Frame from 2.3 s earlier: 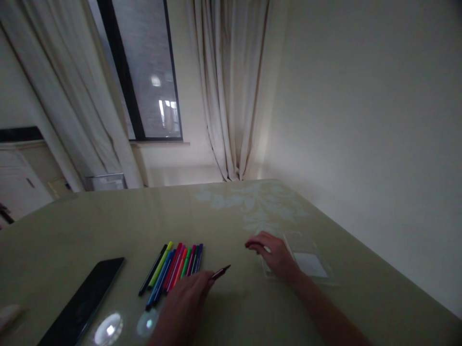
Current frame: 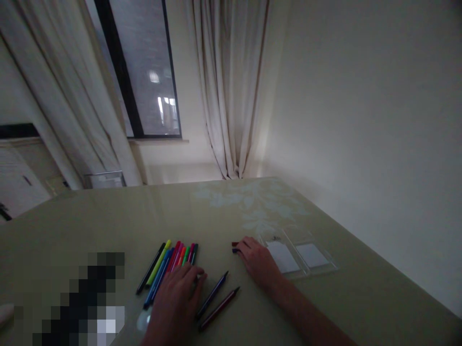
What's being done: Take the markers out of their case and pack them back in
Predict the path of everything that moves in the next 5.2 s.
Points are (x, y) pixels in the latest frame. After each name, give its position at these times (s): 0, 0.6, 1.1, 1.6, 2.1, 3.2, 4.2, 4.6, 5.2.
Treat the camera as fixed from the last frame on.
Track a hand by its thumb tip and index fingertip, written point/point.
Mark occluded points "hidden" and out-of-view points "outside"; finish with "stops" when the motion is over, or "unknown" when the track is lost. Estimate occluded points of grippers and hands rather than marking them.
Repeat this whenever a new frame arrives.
dark green marker: (194, 255) (217, 271) (223, 269) (206, 261) (219, 287) (212, 296) stops
magenta marker: (191, 253) (191, 253) (191, 253) (191, 253) (191, 253) (202, 262) (207, 293) stops
bright green marker: (186, 256) (186, 256) (186, 256) (186, 256) (186, 256) (186, 256) (213, 274) (203, 268) (201, 292)
orange marker: (181, 257) (181, 257) (181, 257) (181, 257) (181, 257) (181, 257) (181, 257) (181, 257) (187, 265)
dark green marker cap: hidden hidden hidden (263, 232) (239, 255) stops
magenta marker cap: hidden hidden hidden hidden hidden (259, 235) (227, 248) stops
bright green marker cap: hidden hidden hidden hidden hidden hidden hidden (246, 243) (229, 254)
left hand: (204, 276)/(205, 277) (208, 277)/(210, 276) (210, 278)/(217, 274) (196, 269)/(204, 272) (213, 288)/(211, 294) (195, 266)/(200, 272) (206, 275)/(209, 277) (200, 270)/(203, 271) (184, 267)/(181, 267)
right hand: (240, 250)/(235, 250) (228, 266)/(221, 259) (235, 262)/(228, 262) (259, 236)/(250, 235) (241, 256)/(238, 256) (253, 239)/(250, 237) (221, 272)/(215, 262) (245, 243)/(240, 238) (231, 253)/(228, 252)

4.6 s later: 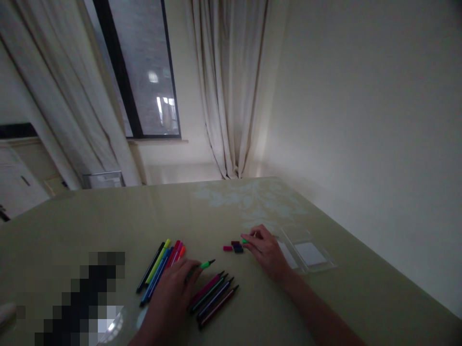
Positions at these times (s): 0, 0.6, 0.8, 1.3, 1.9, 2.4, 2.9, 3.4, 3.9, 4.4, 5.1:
bright green marker: (203, 266) (201, 289) stops
orange marker: (182, 253) (187, 264) (200, 263) (217, 273) (198, 285) stops
pink-violet marker: (178, 253) (178, 253) (178, 253) (178, 253) (178, 253) (184, 257) (217, 268) (202, 265) (193, 284) stops
red marker: (173, 254) (173, 254) (173, 254) (173, 254) (173, 254) (173, 254) (173, 254) (173, 254) (173, 254) (206, 263) (200, 268)
bright green marker cap: (245, 241) (228, 253) (225, 249) stops
orange marker cap: hidden hidden hidden (228, 266) (230, 260) (227, 250) stops
pink-violet marker cap: hidden hidden hidden hidden hidden hidden hidden (242, 239) (229, 257) (229, 255) (229, 252)
left hand: (199, 269)/(202, 269) (184, 266)/(181, 266) (197, 268)/(194, 275) (209, 273)/(213, 278) (191, 266)/(194, 272) (180, 266)/(182, 265) (207, 276)/(216, 271) (198, 267)/(202, 270) (174, 263)/(173, 259) (199, 268)/(200, 269) (199, 269)/(201, 274)
right hand: (244, 242)/(239, 237) (230, 252)/(227, 251) (225, 260)/(219, 247) (237, 257)/(233, 257) (230, 259)/(228, 257) (228, 254)/(229, 250) (227, 267)/(219, 264) (245, 240)/(238, 237) (231, 258)/(227, 259) (227, 261)/(220, 246) (245, 246)/(241, 247)

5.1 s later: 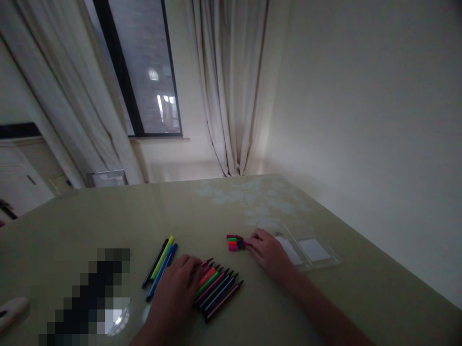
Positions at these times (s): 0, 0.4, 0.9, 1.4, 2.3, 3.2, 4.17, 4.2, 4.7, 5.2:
red marker: (204, 264) (194, 278) stops
dark blue marker: (170, 256) (170, 256) (216, 269) (220, 276) (190, 275) stops
light blue marker: (160, 273) (160, 273) (160, 273) (160, 273) (160, 273) (206, 266) (185, 270) stops
yellow marker: (162, 258) (162, 258) (162, 258) (162, 258) (162, 258) (162, 258) (174, 250) (174, 250) (206, 249) (223, 277)
left hand: (203, 265)/(205, 270) (174, 258)/(171, 256) (207, 270)/(212, 268) (214, 278)/(220, 271) (166, 262)/(162, 264) (196, 273)/(208, 264) (168, 259)/(168, 261) (167, 259)/(168, 261) (196, 263)/(202, 254) (223, 283)/(225, 276)
right hand: (248, 243)/(244, 244) (246, 247)/(244, 249) (230, 266)/(223, 251) (229, 273)/(223, 268) (233, 253)/(229, 251) (238, 260)/(234, 256) (246, 255)/(243, 253) (246, 255)/(243, 253) (245, 256)/(244, 253) (226, 281)/(222, 274)

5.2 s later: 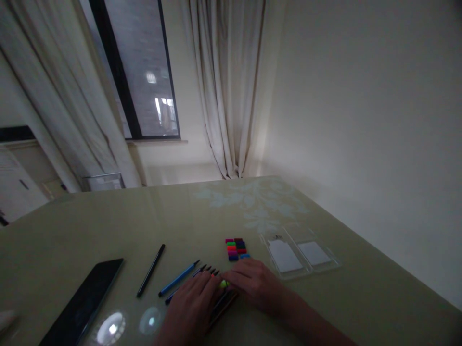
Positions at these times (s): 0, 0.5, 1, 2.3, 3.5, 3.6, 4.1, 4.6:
brown marker: (224, 309) (224, 309) (224, 309) (224, 309) (224, 309) (224, 309) (224, 309) (216, 278)
yellow marker: (222, 284) (183, 258) (169, 254) stops
black marker: (151, 270) (151, 270) (158, 259) (175, 262) (159, 257) stops
yellow marker cap: hidden (244, 249) (232, 259) stops
black marker cap: hidden hidden hidden (244, 248) (244, 260) stops
left hand: (223, 290)/(225, 283) (179, 264)/(186, 261) (165, 260)/(160, 256) (169, 262)/(172, 264) (203, 275)/(189, 248) (202, 274)/(188, 247) (201, 278)/(198, 250) (206, 281)/(207, 267)
right hand: (226, 288)/(222, 280) (247, 249)/(238, 245) (234, 261)/(233, 261) (250, 254)/(241, 248) (253, 248)/(250, 245) (251, 251)/(246, 246) (248, 250)/(245, 253) (240, 242)/(235, 236)

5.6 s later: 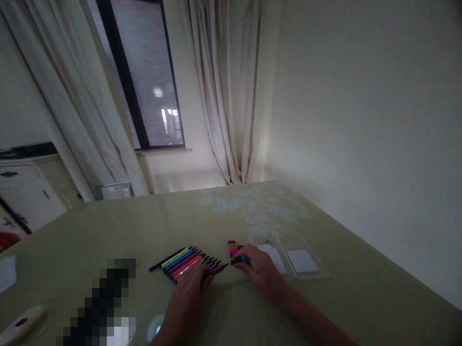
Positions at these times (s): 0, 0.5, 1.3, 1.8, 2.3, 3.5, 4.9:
brown marker: (214, 272) (219, 275) (239, 311) (234, 323) stops
pink-violet marker: (186, 265) (186, 265) (186, 265) (186, 265) (186, 265) (215, 265) (229, 309)
pink-violet marker cap: hidden hidden hidden (228, 254) (226, 258) (230, 262) (247, 297)
yellow marker cap: (235, 261) (235, 261) (235, 261) hidden hidden hidden (230, 269)
left hand: (210, 275)/(212, 276) (210, 279)/(213, 278) (232, 314)/(232, 315) (187, 269)/(194, 268) (178, 269)/(184, 271) (206, 273)/(208, 271) (161, 269)/(170, 258)
right hand: (236, 262)/(233, 262) (233, 266)/(230, 268) (237, 258)/(233, 254) (233, 264)/(225, 258) (229, 272)/(222, 262) (231, 262)/(227, 261) (236, 273)/(231, 273)

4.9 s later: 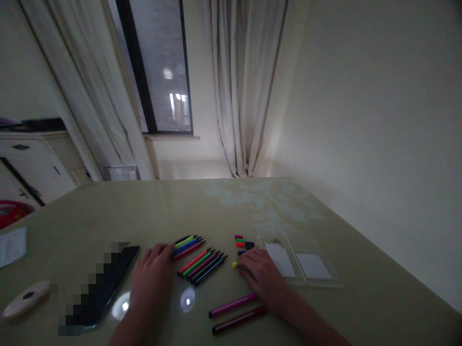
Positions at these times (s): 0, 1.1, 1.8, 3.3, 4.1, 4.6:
orange marker: (194, 261) (194, 261) (194, 261) (215, 257) (226, 271) (236, 293)
yellow marker: (184, 242) (221, 260) (230, 270) (229, 291) stops
orange marker cap: (240, 245) (240, 245) (240, 245) (241, 251) (236, 267) (247, 289)
yellow marker cap: (235, 264) (242, 257) (243, 265) (249, 288) (249, 288) hidden
left hand: (165, 256)/(174, 245) (207, 264)/(211, 260) (220, 275)/(221, 277) (203, 260)/(207, 260) (220, 272)/(222, 275) (225, 289)/(226, 290)
right hand: (241, 269)/(237, 268) (247, 257)/(241, 252) (242, 264)/(241, 263) (243, 252)/(240, 250) (238, 266)/(235, 264) (238, 255)/(235, 247)

